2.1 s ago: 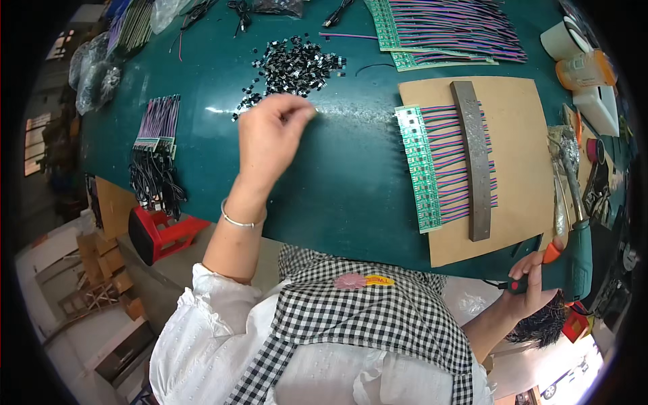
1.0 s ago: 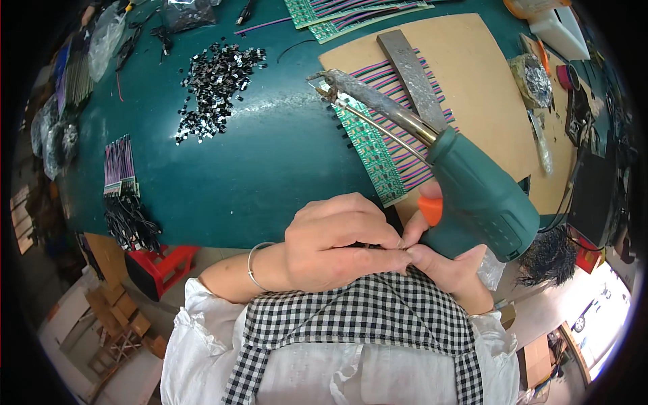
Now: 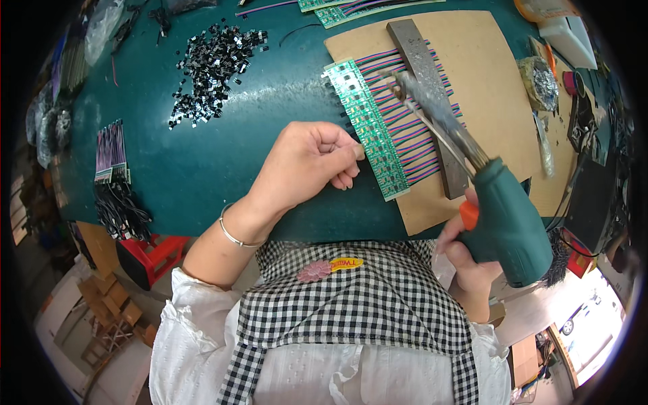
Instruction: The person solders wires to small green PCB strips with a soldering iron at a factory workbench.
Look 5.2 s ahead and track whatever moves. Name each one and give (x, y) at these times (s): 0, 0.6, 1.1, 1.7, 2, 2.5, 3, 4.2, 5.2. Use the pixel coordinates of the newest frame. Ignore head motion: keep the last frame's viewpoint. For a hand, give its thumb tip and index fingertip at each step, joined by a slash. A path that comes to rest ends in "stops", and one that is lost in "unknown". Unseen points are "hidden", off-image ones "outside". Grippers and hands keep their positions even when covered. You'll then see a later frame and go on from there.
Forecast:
green soldering gun with orange trigger: (500, 197) (487, 219) (482, 219) (477, 222) (485, 227) (482, 215) (517, 221) (565, 194) (530, 197)
left hand: (355, 149)/(359, 157) (362, 143)/(358, 158) (361, 142)/(358, 157) (360, 143)/(358, 157) (362, 143)/(359, 155) (361, 143)/(359, 154) (365, 142)/(363, 153) (220, 113)/(217, 107) (224, 119)/(220, 115)
right hand: (442, 249)/(469, 185) (448, 263)/(465, 216) (443, 260)/(459, 223) (444, 258)/(451, 239) (448, 262)/(461, 231) (447, 253)/(461, 215) (474, 264)/(485, 214) (517, 228)/(536, 186) (477, 247)/(500, 190)

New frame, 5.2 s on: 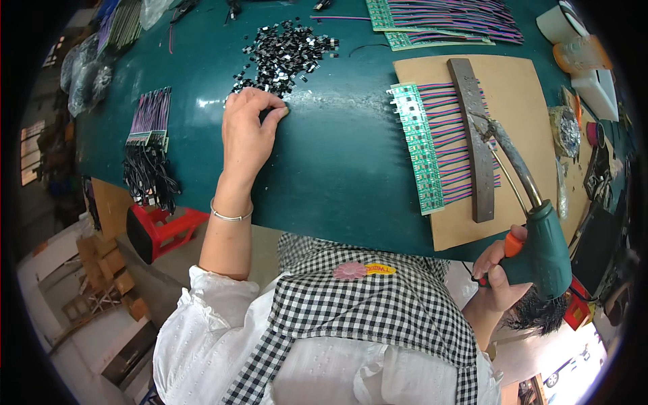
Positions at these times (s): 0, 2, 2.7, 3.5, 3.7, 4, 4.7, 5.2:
green soldering gun with orange trigger: (545, 228) (499, 255) (490, 250) (511, 259) (500, 253) (492, 250) (563, 255) (592, 241)
small black electronic component: (287, 107) hidden (410, 168) (411, 168) (411, 167) (411, 168) (412, 169) hidden
right hand: (494, 266)/(519, 220) (458, 289)/(478, 250) (459, 275)/(467, 262) (467, 287)/(482, 259) (464, 284)/(481, 252) (458, 277)/(466, 264) (520, 280)/(538, 238) (560, 244)/(571, 226)

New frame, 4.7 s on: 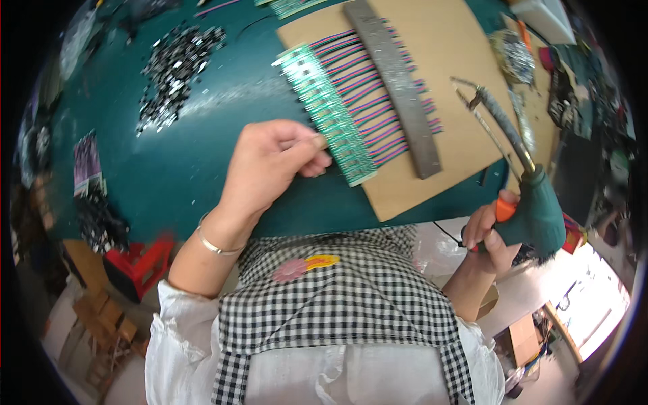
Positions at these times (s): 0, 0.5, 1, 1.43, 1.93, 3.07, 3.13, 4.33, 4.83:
green soldering gun with orange trigger: (539, 194) (569, 170) (537, 163) (510, 169) (437, 160) (490, 203) (488, 207) (447, 221) (477, 223)
small black electronic component: hidden hidden (178, 117) (237, 156) (371, 241) (329, 149) (329, 150) hidden hidden
left hand: (323, 137)/(325, 149) (325, 144)/(331, 144) (177, 121)/(169, 119) (260, 162)/(263, 153) (355, 269)/(375, 265) (323, 148)/(325, 157) (323, 148)/(324, 158) unknown
right hand: (492, 234)/(503, 179) (532, 180)/(541, 158) (489, 205)/(506, 159) (449, 228)/(468, 160) (383, 256)/(396, 177) (438, 254)/(453, 192) (442, 258)/(452, 199) (415, 246)/(428, 237) (430, 258)/(440, 225)

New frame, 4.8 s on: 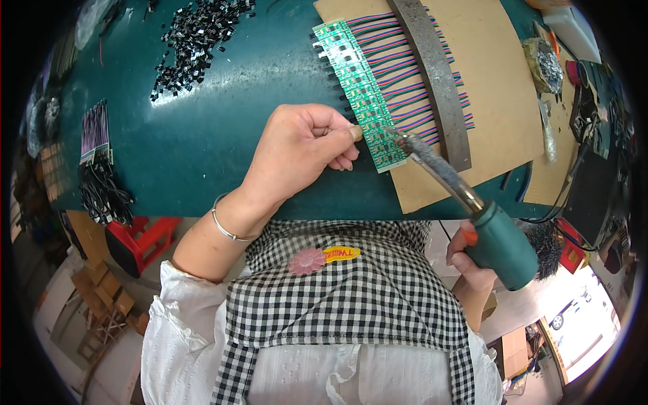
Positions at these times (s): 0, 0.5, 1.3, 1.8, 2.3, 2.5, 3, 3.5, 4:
green soldering gun with orange trigger: (498, 228) (580, 211) (590, 192) (561, 203) (546, 196) (532, 186) (475, 166) (463, 158) (447, 175)
small black electronic component: hidden hidden hidden hidden (211, 76) (231, 89) (301, 141) (391, 215) (387, 208)
right hand: (447, 258)/(461, 226) (534, 234)/(551, 186) (541, 210)/(556, 172) (499, 233)/(528, 178) (487, 234)/(514, 179) (466, 230)/(493, 171) (397, 251)/(427, 173) (396, 217)/(415, 163) (400, 222)/(410, 186)

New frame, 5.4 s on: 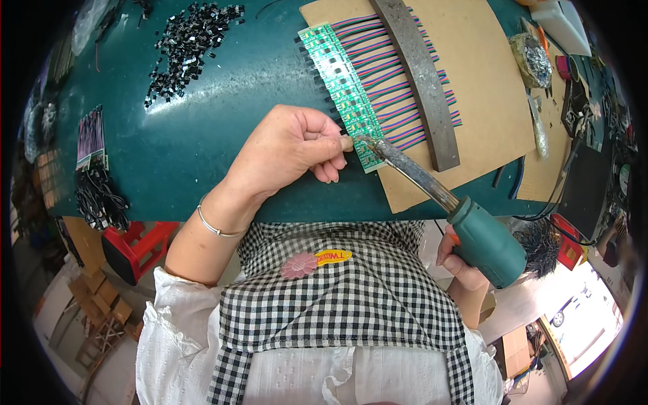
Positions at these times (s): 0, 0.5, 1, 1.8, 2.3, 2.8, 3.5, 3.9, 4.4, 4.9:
green soldering gun with orange trigger: (478, 224) (471, 219) (472, 227) (478, 216) (475, 223) (498, 220) (585, 185) (556, 188) (542, 189) (504, 183)
small black electronic component: hidden hidden hidden hidden hidden hidden hidden hidden (202, 74) (246, 107)
right hand: (439, 257)/(448, 242) (436, 252)/(444, 238) (439, 257)/(446, 241) (439, 257)/(449, 221) (437, 258)/(447, 222) (460, 263)/(470, 209) (555, 199)/(559, 169) (513, 230)/(523, 174) (492, 233)/(508, 176) (442, 244)/(455, 175)

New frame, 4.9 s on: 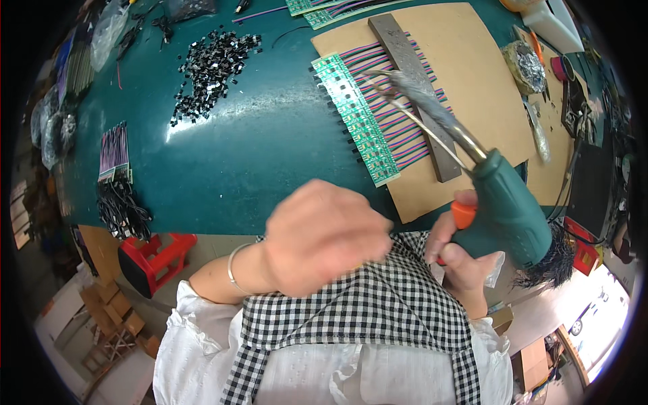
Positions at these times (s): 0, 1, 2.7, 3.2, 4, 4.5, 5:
green soldering gun with orange trigger: (502, 187) (482, 177) (475, 234) (477, 240) (481, 230) (518, 229) (578, 153)
small black electronic component: (267, 129) (402, 238) hidden hidden (368, 168) (370, 169) (349, 172)
left hand: (360, 240)/(379, 245) (397, 248)/(398, 237) unknown
right hand: (447, 247)/(458, 184) (406, 239)/(433, 182) (444, 263)/(448, 251) (446, 267)/(452, 257) (446, 268)/(456, 236) (480, 273)/(487, 224) (544, 168)/(554, 146)

